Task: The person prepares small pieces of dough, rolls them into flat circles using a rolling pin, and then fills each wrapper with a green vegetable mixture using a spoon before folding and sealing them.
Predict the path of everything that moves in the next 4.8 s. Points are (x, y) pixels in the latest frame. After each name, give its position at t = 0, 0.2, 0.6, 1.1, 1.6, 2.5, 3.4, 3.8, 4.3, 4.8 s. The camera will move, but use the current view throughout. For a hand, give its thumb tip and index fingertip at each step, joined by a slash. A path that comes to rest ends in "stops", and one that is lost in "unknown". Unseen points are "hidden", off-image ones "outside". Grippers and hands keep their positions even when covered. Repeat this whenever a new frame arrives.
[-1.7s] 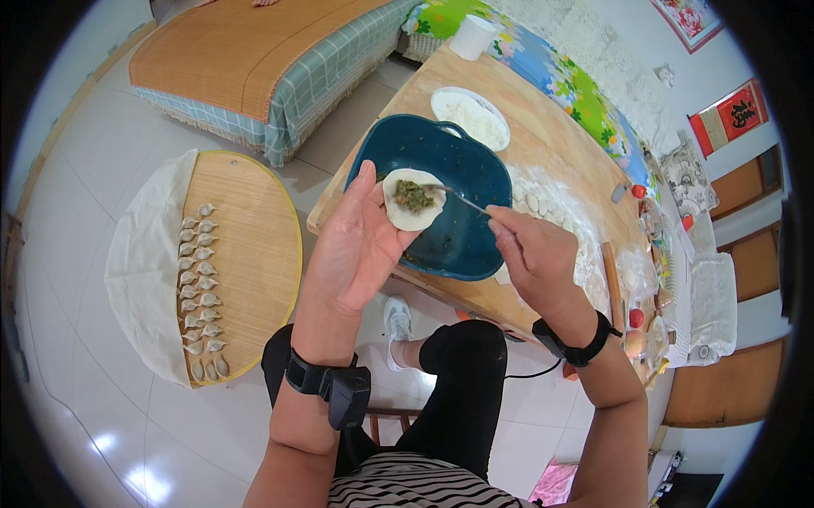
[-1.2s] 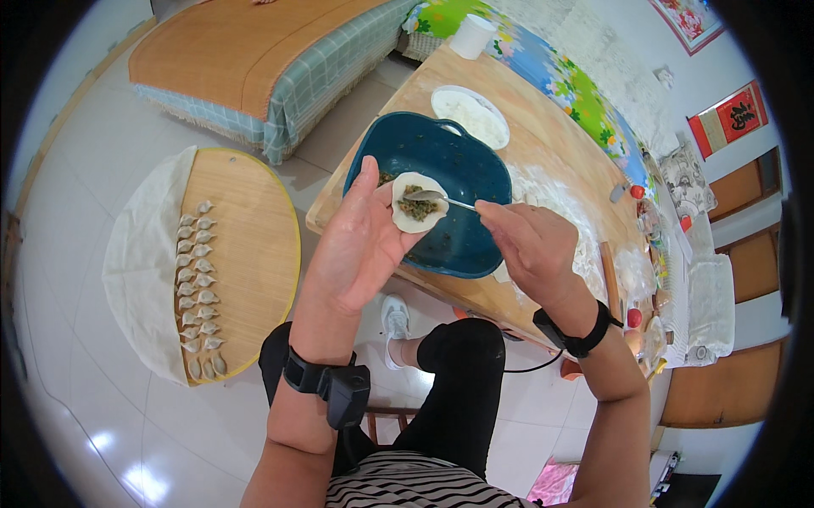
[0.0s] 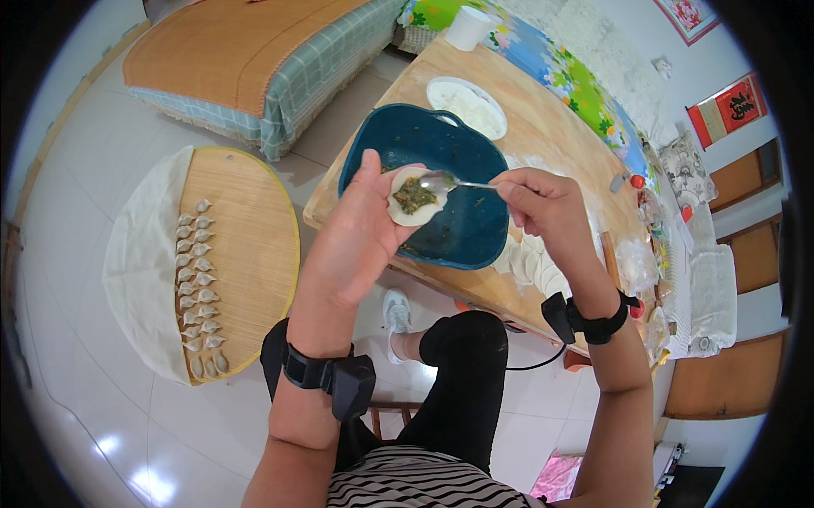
metal spoon: (466, 184) (459, 184) (425, 222) hidden hidden (416, 213) stops
round dumpling wrapper: (416, 197) (377, 175) (397, 190) (442, 202) (447, 208) (495, 247) (493, 259) (513, 283) (488, 257) (230, 316)
left hand: (360, 151)/(426, 168) (318, 140)/(391, 146) (329, 146)/(404, 158) (437, 197)/(455, 182) (465, 218)/(460, 181) (499, 243)/(481, 232) (478, 232)/(497, 243) (500, 240)/(514, 265) (478, 217)/(494, 231) (234, 309)/(238, 305)
right hand: (505, 185)/(491, 186) (488, 188)/(474, 190) (445, 221)/(446, 212) (458, 225)/(465, 213) (472, 208)/(479, 195) (496, 241)/(499, 236) (498, 226)/(465, 197) (518, 249)/(478, 210) (491, 232)/(483, 169) (490, 287)/(503, 212)

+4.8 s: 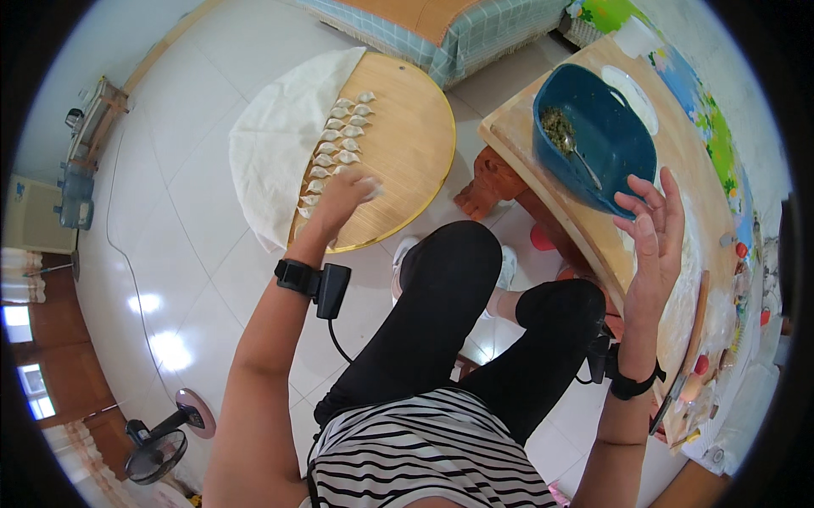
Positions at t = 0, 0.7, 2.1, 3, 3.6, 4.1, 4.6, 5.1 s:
metal spoon: (584, 163) (584, 163) (584, 163) (584, 163) (581, 172) (588, 163) (596, 155) (592, 182)
round dumpling wrapper: (371, 189) (352, 230) stops
round dumpling wrapper: hidden hidden hidden (649, 165) (551, 85) stops
left hand: (376, 186)/(380, 186) (344, 229)/(347, 225) (623, 109)/(628, 100) (650, 147)/(656, 156) (548, 63)/(561, 68) (546, 69)/(552, 65) (551, 70)/(549, 65) (555, 69)/(556, 66)
right hand: (648, 212)/(660, 169) (635, 224)/(647, 186) (655, 231)/(656, 225) (670, 158)/(665, 137) (588, 185)/(594, 186) (603, 181)/(602, 177) (613, 171)/(611, 172) (611, 188)/(607, 192)

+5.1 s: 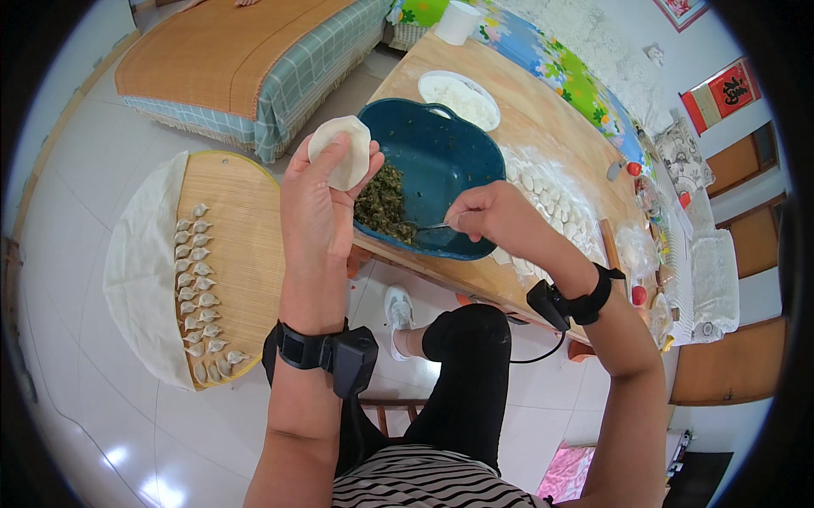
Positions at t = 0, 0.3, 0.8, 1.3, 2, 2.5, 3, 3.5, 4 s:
metal spoon: (431, 227) (432, 209) (472, 165) (455, 172) (476, 168) (468, 170) (464, 158) (408, 204) hidden
round dumpling wrapper: (340, 152) (339, 152) (383, 160) (417, 172) (423, 174) (428, 179) (408, 169) (389, 158) (440, 176)
left hand: (340, 134)/(345, 124) (341, 134)/(345, 125) (338, 126)/(383, 125) (369, 130)/(420, 139) (370, 127)/(432, 145) (384, 129)/(440, 149) (357, 123)/(412, 135) (328, 119)/(394, 127) (423, 144)/(452, 146)
right hand: (456, 222)/(453, 226) (464, 204)/(456, 212) (512, 171)/(502, 184) (490, 196)/(489, 186) (519, 174)/(516, 169) (511, 169)/(504, 174) (504, 162)/(495, 166) (431, 202)/(433, 202) (459, 200)/(459, 186)

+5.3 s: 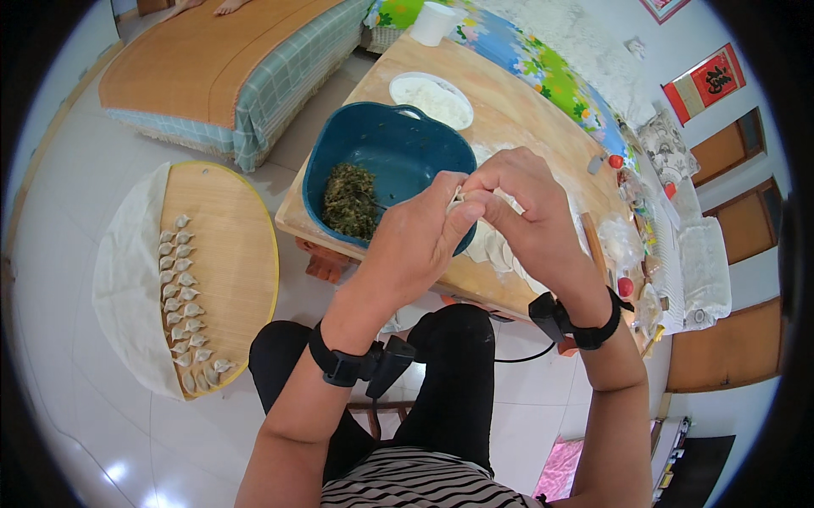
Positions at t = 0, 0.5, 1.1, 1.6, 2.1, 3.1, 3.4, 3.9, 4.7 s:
round dumpling wrapper: (463, 197) (476, 215) (487, 250) (499, 296) (450, 197) (180, 319) (184, 319) (223, 347) (223, 351)
left hand: (478, 203)/(465, 188) (445, 181)/(476, 202) (469, 205)/(497, 231) (490, 246)/(511, 257) (421, 160)/(471, 190) (185, 303)/(189, 304) (184, 313)/(183, 314) (223, 344)/(223, 342) (199, 323)/(201, 308)
right hand: (473, 198)/(477, 197) (463, 226)/(449, 163) (492, 203)/(441, 175) (505, 245)/(458, 183) (540, 178)/(499, 139) (467, 248)/(447, 200) (454, 248)/(437, 206) (452, 252)/(433, 214) (571, 237)/(550, 211)

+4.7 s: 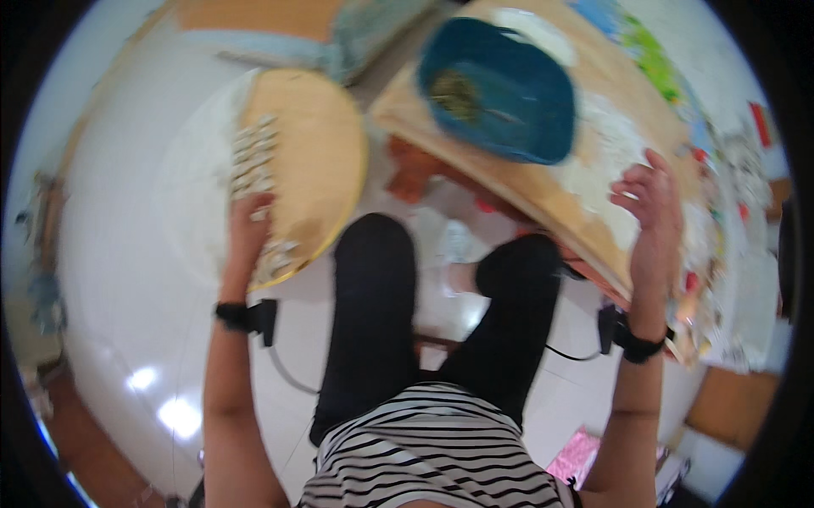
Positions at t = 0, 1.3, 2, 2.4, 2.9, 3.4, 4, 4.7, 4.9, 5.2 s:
metal spoon: (500, 114) (500, 114) (500, 114) (500, 114) (492, 114) (497, 97) (498, 124) (536, 96) (553, 73) (540, 77)
squarish dumpling wrapper: hidden (621, 236) (657, 184) (580, 100) (433, 38) (432, 45) (433, 46) (433, 47) (466, 62) (501, 80)
left hand: (265, 214)/(271, 199) (498, 35)/(505, 22) (546, 65)/(547, 54) (566, 78)/(587, 89) (422, 20)/(436, 18) (424, 22)/(435, 21) unknown
right hand: (661, 174)/(642, 150) (630, 233)/(633, 226) (670, 186)/(668, 177) (609, 94)/(599, 73) (508, 116)/(512, 116) (520, 108)/(520, 103) (520, 131)/(517, 138) (574, 102)/(567, 110) (593, 92)/(584, 96) (568, 111)/(569, 102)

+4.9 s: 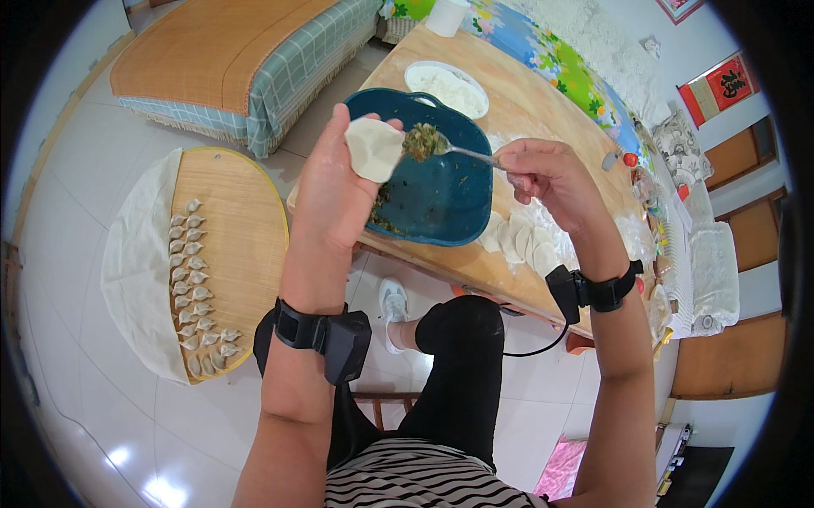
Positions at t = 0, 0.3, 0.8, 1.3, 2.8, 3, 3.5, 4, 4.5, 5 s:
metal spoon: (463, 151) (448, 162) (448, 167) (455, 161) (413, 211) (420, 207) (434, 191) (440, 157) (445, 158) (445, 146)
squarish dumpling wrapper: (374, 149) (411, 161) (411, 163) (413, 165) (349, 143) (349, 144) (345, 143) (395, 158) (402, 161) (351, 142)
left hand: (338, 110)/(373, 113) (363, 114)/(418, 130) (364, 115)/(420, 131) (369, 116)/(424, 129) (295, 105)/(358, 103) (297, 107)/(356, 103) (293, 107)/(352, 104) (343, 111)/(401, 121) (356, 108)/(419, 123) (294, 102)/(359, 101)
right hand: (508, 157)/(500, 162) (482, 184)/(482, 176) (486, 190)/(483, 181) (498, 169)/(493, 169) (442, 203)/(438, 207) (451, 197)/(447, 203) (471, 182)/(466, 189) (481, 181)/(476, 166) (491, 158)/(480, 160) (483, 154)/(474, 153)

